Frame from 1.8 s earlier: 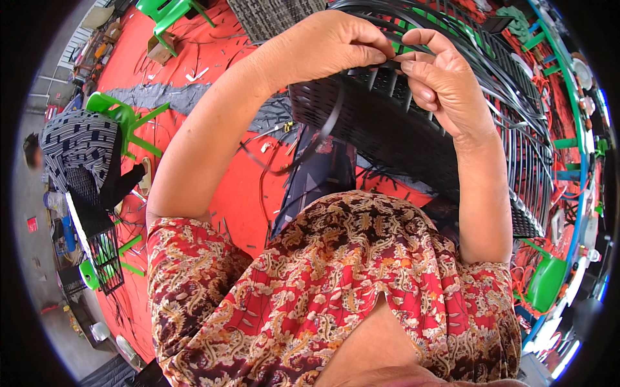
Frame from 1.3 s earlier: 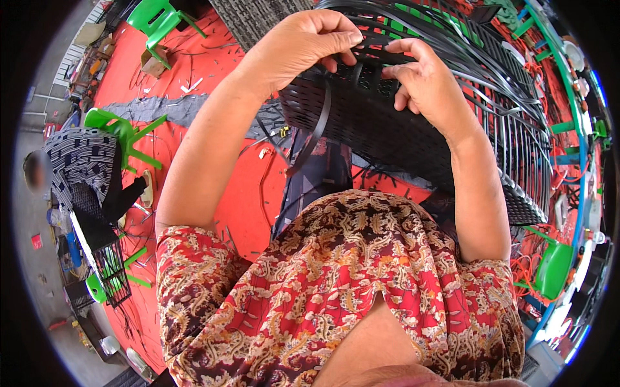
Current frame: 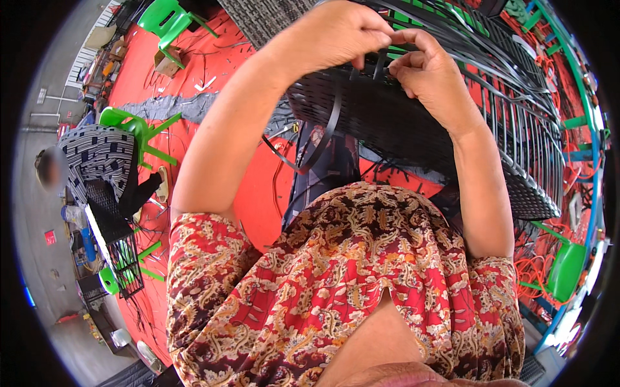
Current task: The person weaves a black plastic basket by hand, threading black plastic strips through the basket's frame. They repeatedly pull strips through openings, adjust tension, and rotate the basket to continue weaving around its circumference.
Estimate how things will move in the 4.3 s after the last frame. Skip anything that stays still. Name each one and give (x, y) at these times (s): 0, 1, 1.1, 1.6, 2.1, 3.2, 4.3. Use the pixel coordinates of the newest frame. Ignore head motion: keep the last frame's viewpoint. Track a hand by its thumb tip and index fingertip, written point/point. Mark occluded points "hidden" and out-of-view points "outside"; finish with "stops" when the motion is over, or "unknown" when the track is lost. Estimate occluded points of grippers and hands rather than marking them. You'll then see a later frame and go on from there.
black woven plastic basket: (412, 102) (421, 96) (423, 100) (430, 100) (427, 95) (440, 104) (440, 113)
black plastic weaving strip: (334, 114) (349, 114) (353, 116) (345, 115) (421, 54) (468, 74) (480, 87)
left hand: (390, 41)/(385, 44) (402, 75)/(394, 66) (407, 77)/(399, 70) (434, 71)/(431, 74) (413, 63)/(408, 66) (457, 69)/(456, 79) (472, 95)/(470, 96)
right hand: (394, 68)/(390, 45) (425, 76)/(419, 53) (422, 79)/(415, 54) (450, 69)/(448, 49) (441, 85)/(436, 61) (480, 93)/(478, 73) (474, 96)/(476, 71)

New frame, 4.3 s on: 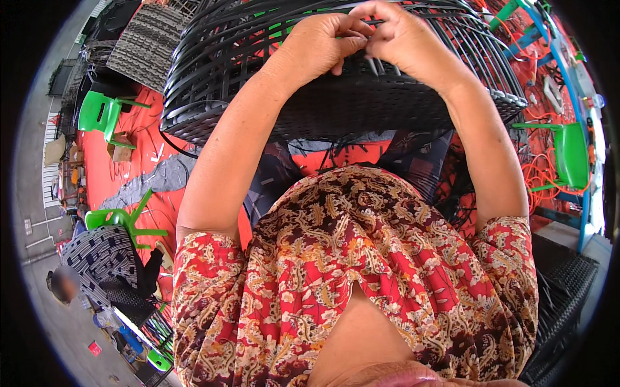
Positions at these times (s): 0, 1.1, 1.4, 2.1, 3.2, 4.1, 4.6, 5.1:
black woven plastic basket: (344, 77) (347, 84) (352, 81) (349, 83) (351, 79) (349, 82) (354, 71) (356, 68)
black plastic weaving strip: (370, 29) (368, 54) (382, 48) (395, 52) (397, 51) (426, 61) (444, 44) (441, 49)
left hand: (366, 42)/(368, 43) (359, 65)/(356, 68) (374, 54)/(370, 46) (385, 48)/(381, 53) (392, 49)/(388, 47) (418, 64)/(415, 63) (434, 47)/(429, 40) (436, 45)/(430, 48)
right hand: (366, 41)/(355, 17) (385, 53)/(377, 27) (394, 52)/(382, 28) (418, 53)/(413, 30) (415, 58)/(394, 20) (443, 61)/(434, 33) (456, 37)/(442, 6) (456, 63)/(450, 34)

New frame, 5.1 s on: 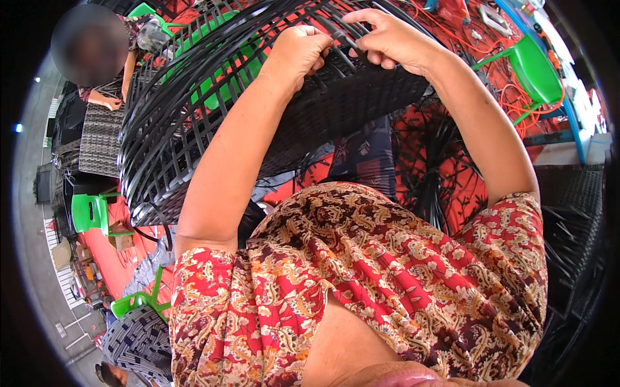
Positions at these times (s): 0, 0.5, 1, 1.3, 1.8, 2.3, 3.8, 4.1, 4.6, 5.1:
black plastic weaving strip: (343, 41) (349, 45) (344, 53) (346, 54) (366, 53) (389, 39) (384, 31) (386, 30) (387, 40) (368, 10)
left hand: (337, 40)/(333, 46) (344, 47)/(339, 53) (333, 54)/(328, 59) (339, 55)/(339, 59) (360, 57)/(363, 57) (381, 45)/(379, 45) (380, 36)/(379, 39) (385, 40)/(381, 38) (384, 48)/(380, 38) (361, 21)/(360, 16)
right hand: (360, 47)/(347, 22) (365, 47)/(357, 30) (360, 49)/(357, 32) (362, 49)/(356, 33) (377, 50)/(363, 36) (388, 26)/(381, 17) (433, 122)/(430, 117) (419, 128)/(415, 125) (415, 126)/(412, 123) (424, 46)/(417, 43)

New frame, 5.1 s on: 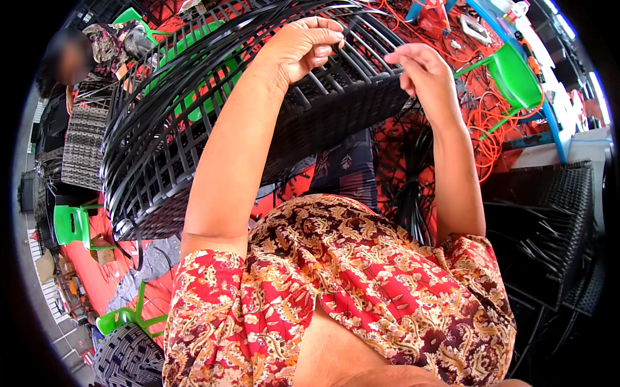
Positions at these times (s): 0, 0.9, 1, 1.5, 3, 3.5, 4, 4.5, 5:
black woven plastic basket: (257, 106) (245, 105) (244, 106) (250, 105) (255, 105) (264, 98) (263, 93) (257, 92) (254, 90)
black plastic weaving strip: (351, 25) (357, 56) (358, 55) (363, 51) (386, 48) (382, 41) (406, 37) (399, 39) (401, 45)
left hand: (343, 36)/(343, 31) (349, 54)/(344, 57) (353, 53)/(348, 57) (360, 52)/(356, 54) (375, 50)/(373, 52) (380, 50)/(381, 51) (405, 36)/(404, 41) (397, 30)/(395, 33) (388, 52)/(388, 51)
right hand: (402, 59)/(396, 56) (374, 56)/(372, 40) (373, 55)/(371, 39) (382, 49)/(370, 35) (392, 45)/(389, 35) (392, 45)/(375, 33) (411, 33)/(404, 22) (402, 49)/(412, 50) (407, 43)/(408, 37)

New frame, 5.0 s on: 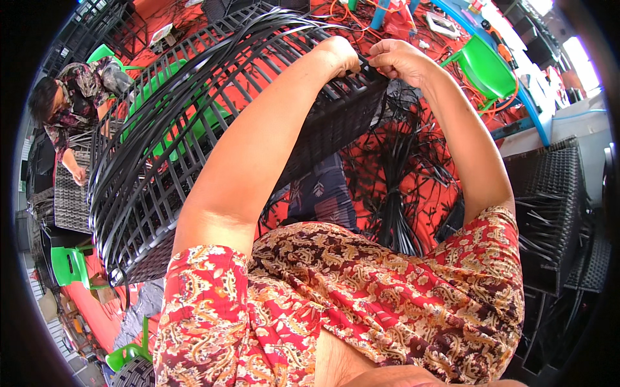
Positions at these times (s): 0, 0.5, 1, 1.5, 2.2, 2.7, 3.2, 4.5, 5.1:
black woven plastic basket: (228, 131) (229, 126) (181, 177) (193, 178) (194, 172) (201, 172) (194, 181) (161, 186) (156, 189)
left hand: (353, 73)/(352, 72) (359, 70)/(359, 73) (335, 126)/(336, 125) (127, 276)/(121, 278) (103, 262)/(99, 254) (111, 259)/(106, 252) (114, 256)/(113, 249) (123, 245)/(120, 236) (116, 243)/(109, 234)
right hand: (370, 62)/(371, 55) (374, 62)/(369, 64) (412, 49)/(404, 48) (441, 56)/(437, 57) (445, 62)/(439, 62) (463, 75)/(460, 76) (474, 73)/(473, 74) (117, 222)/(112, 223) (115, 223)/(108, 223)

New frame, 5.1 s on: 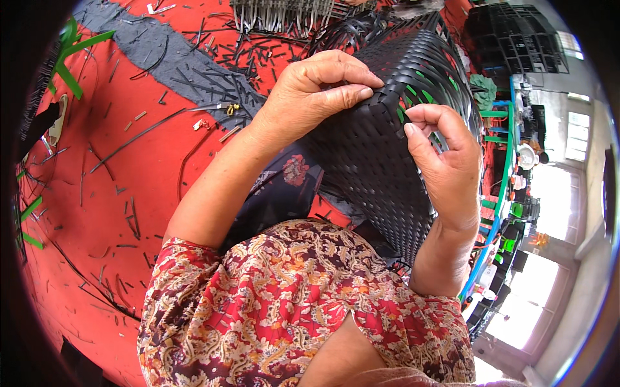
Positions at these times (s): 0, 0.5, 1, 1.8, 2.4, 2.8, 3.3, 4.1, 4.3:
black woven plastic basket: (397, 140) (421, 166) (401, 166) (412, 175) (405, 174) (414, 182) (407, 185) stops
left hand: (368, 97)/(378, 85) (386, 101)/(400, 90) (359, 82)/(367, 76) (352, 90)/(356, 85) (350, 108)/(351, 102) (388, 136)/(395, 125) (387, 164)/(391, 157) (379, 179)/(392, 171) (380, 175)/(392, 168)
right hand: (412, 129)/(414, 117) (422, 116)/(429, 110) (403, 137)/(405, 128) (468, 188)/(467, 183) (392, 188)/(413, 177) (425, 216)/(441, 214) (441, 259)/(438, 255) (445, 266)/(445, 264) (417, 230)/(430, 227)

